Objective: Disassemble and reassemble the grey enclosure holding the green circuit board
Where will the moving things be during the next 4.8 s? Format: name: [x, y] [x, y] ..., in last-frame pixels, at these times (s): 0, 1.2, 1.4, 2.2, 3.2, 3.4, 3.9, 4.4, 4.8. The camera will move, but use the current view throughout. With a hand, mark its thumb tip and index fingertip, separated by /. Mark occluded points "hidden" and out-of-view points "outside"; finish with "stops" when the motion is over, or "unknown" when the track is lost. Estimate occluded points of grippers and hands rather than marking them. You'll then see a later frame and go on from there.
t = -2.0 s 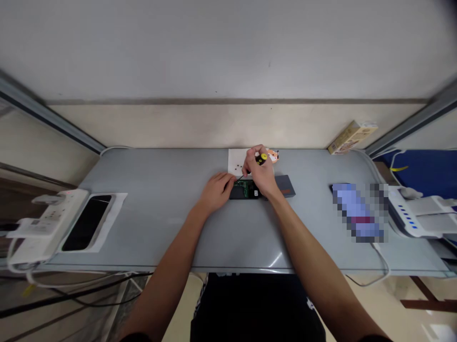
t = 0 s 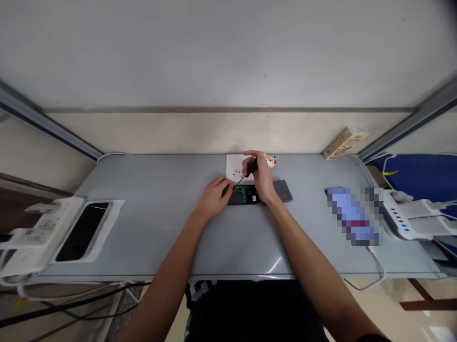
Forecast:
black and yellow screwdriver: [249, 169] [287, 198] [289, 194] [263, 198] [270, 172] [273, 171] [269, 178] stops
grey enclosure base with green circuit board: [243, 195] [241, 195] [245, 198] [244, 199] [251, 194] [252, 190] stops
grey enclosure cover with red lettering: [281, 191] [273, 194] [274, 195] [252, 199] [253, 193] [253, 189] stops
left hand: [232, 186]/[235, 188] [231, 205]/[236, 185] [234, 209]/[238, 186] [243, 214]/[246, 186] [239, 193]/[240, 190] [238, 187]/[238, 191] [233, 187]/[238, 182] [238, 192]/[241, 189] [239, 191]/[241, 191]
right hand: [258, 154]/[248, 160] [281, 205]/[272, 189] [278, 206]/[271, 190] [254, 202]/[250, 191] [278, 161]/[270, 171] [289, 157]/[277, 168] [281, 161]/[274, 173] stops

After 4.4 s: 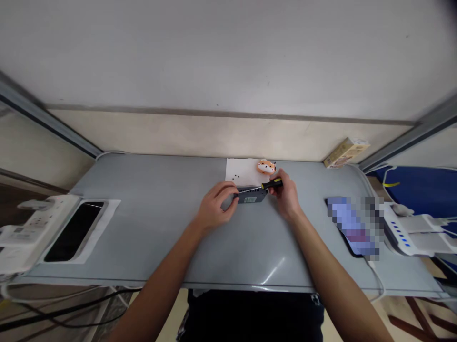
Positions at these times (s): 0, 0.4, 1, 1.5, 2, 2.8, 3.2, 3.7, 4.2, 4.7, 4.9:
black and yellow screwdriver: [268, 184] [267, 184] [265, 177] [272, 177] [289, 182] [285, 183] stops
left hand: [236, 198]/[239, 195] [237, 197]/[239, 197] [234, 195]/[235, 196] [234, 184]/[238, 183] [252, 196]/[256, 194] [255, 196]/[261, 192] stops
right hand: [280, 169]/[271, 181] [279, 170]/[271, 181] [275, 170]/[268, 176] [287, 167]/[277, 174] [298, 170]/[296, 177] [294, 170]/[292, 177] stops

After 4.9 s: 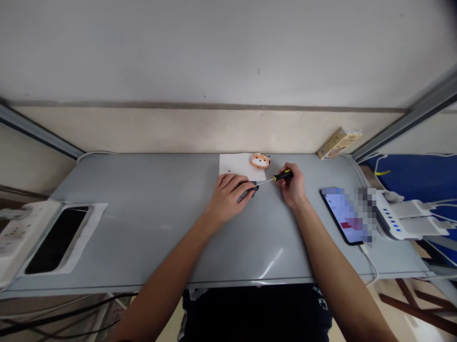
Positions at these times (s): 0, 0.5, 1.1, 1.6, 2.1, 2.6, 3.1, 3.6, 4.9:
black and yellow screwdriver: [278, 177] [280, 176] [254, 173] [259, 173] [269, 168] [281, 171] [282, 172] [285, 173] [266, 172]
grey enclosure base with green circuit board: [246, 192] [247, 191] [252, 192] [256, 192] [247, 195] [252, 199] [251, 200] [252, 195] [250, 194]
grey enclosure cover with red lettering: [246, 191] [247, 189] [252, 190] [257, 191] [247, 191] [249, 192] stops
left hand: [251, 190]/[254, 189] [251, 190]/[254, 190] [257, 198]/[260, 198] [255, 198]/[261, 198] [243, 197]/[252, 189] [247, 190]/[249, 188] [245, 219]/[254, 187] [242, 194]/[245, 195] [225, 182]/[234, 185]
right hand: [286, 163]/[284, 171] [289, 162]/[287, 169] [261, 170]/[258, 174] [270, 164]/[263, 169] [286, 158]/[274, 165] [297, 157]/[287, 166] [296, 158]/[287, 167] [297, 158]/[291, 167] [279, 161]/[269, 169]

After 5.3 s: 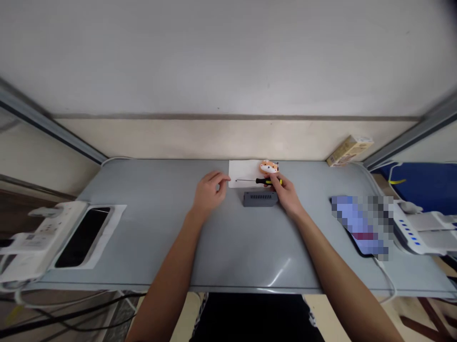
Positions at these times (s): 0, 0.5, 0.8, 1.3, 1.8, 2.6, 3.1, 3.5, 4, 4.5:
black and yellow screwdriver: [262, 181] [271, 177] [292, 177] [288, 180] [289, 180] [302, 177] [298, 175] [308, 177] [292, 212] [280, 212]
left hand: [222, 180]/[230, 183] [261, 205]/[271, 199] [250, 200]/[260, 197] [250, 196]/[257, 193] [253, 198]/[262, 192] [236, 182]/[243, 176] [232, 185]/[235, 177] [251, 202]/[252, 194] [246, 192]/[248, 193] [248, 191]/[251, 193]
right hand: [271, 174]/[264, 179] [286, 168]/[276, 173] [304, 166]/[299, 173] [299, 169]/[295, 175] [300, 168]/[296, 175] [318, 165]/[311, 172] [315, 165]/[306, 171] [328, 164]/[321, 171] [305, 193]/[295, 208] [285, 198]/[281, 213]

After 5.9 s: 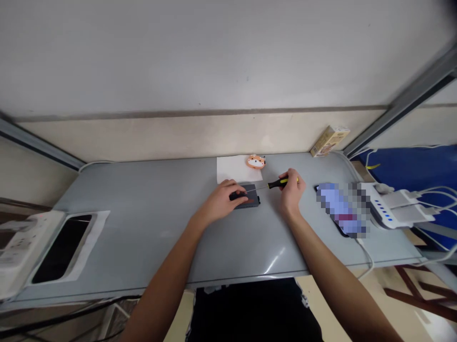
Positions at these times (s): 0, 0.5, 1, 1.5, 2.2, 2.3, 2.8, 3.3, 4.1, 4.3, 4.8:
black and yellow screwdriver: [274, 184] [278, 182] [280, 181] [272, 185] [267, 191] [269, 194] [265, 200] [273, 189] [279, 183] [278, 184] [285, 192]
grey enclosure base with green circuit board: [244, 198] [242, 198] [242, 198] [232, 203] [228, 207] [229, 206] [229, 207] [230, 205] [225, 204] [225, 204] [238, 204]
grey enclosure cover with red lettering: [245, 196] [242, 196] [242, 196] [232, 201] [229, 205] [230, 204] [231, 206] [230, 204] [226, 202] [226, 202] [239, 202]
left hand: [248, 197]/[246, 196] [231, 177]/[233, 179] [226, 185]/[227, 180] [224, 193]/[236, 183] [220, 195]/[238, 193] [223, 193]/[238, 193] [231, 193]/[239, 194] [243, 201]/[243, 200] [223, 169]/[223, 171] [220, 182]/[223, 178] [236, 214]/[236, 190]
right hand: [291, 170]/[281, 179] [293, 170]/[283, 176] [296, 170]/[286, 176] [286, 171]/[277, 182] [280, 176]/[272, 188] [278, 178]/[272, 192] [273, 181]/[267, 196] [288, 172]/[277, 185] [296, 169]/[284, 179] [296, 170]/[284, 180] [299, 176]/[289, 188]

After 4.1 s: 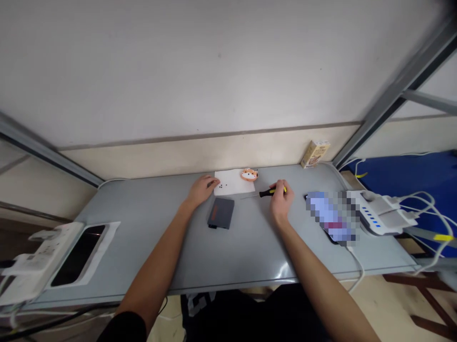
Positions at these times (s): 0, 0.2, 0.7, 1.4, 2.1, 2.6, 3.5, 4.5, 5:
black and yellow screwdriver: [266, 193] [266, 194] [270, 200] [252, 210] [263, 201] [256, 203] [264, 194] [237, 190] [237, 194]
grey enclosure base with green circuit board: [221, 214] [221, 214] [233, 214] stops
grey enclosure cover with red lettering: [221, 212] [221, 212] [233, 212] [239, 210] [248, 203] stops
left hand: [219, 183]/[220, 184] [216, 194]/[219, 190] [229, 223]/[230, 201] [238, 229]/[235, 202] [231, 223]/[233, 198] [236, 219]/[239, 204] [232, 194]/[234, 195] [223, 201]/[227, 203] [223, 202]/[226, 204]
right hand: [280, 180]/[271, 189] [279, 181]/[271, 191] [281, 186]/[274, 197] [265, 200]/[257, 208] [274, 187]/[268, 198] [263, 192]/[261, 202] [278, 181]/[270, 189] [242, 173]/[243, 186] [243, 179]/[242, 190]

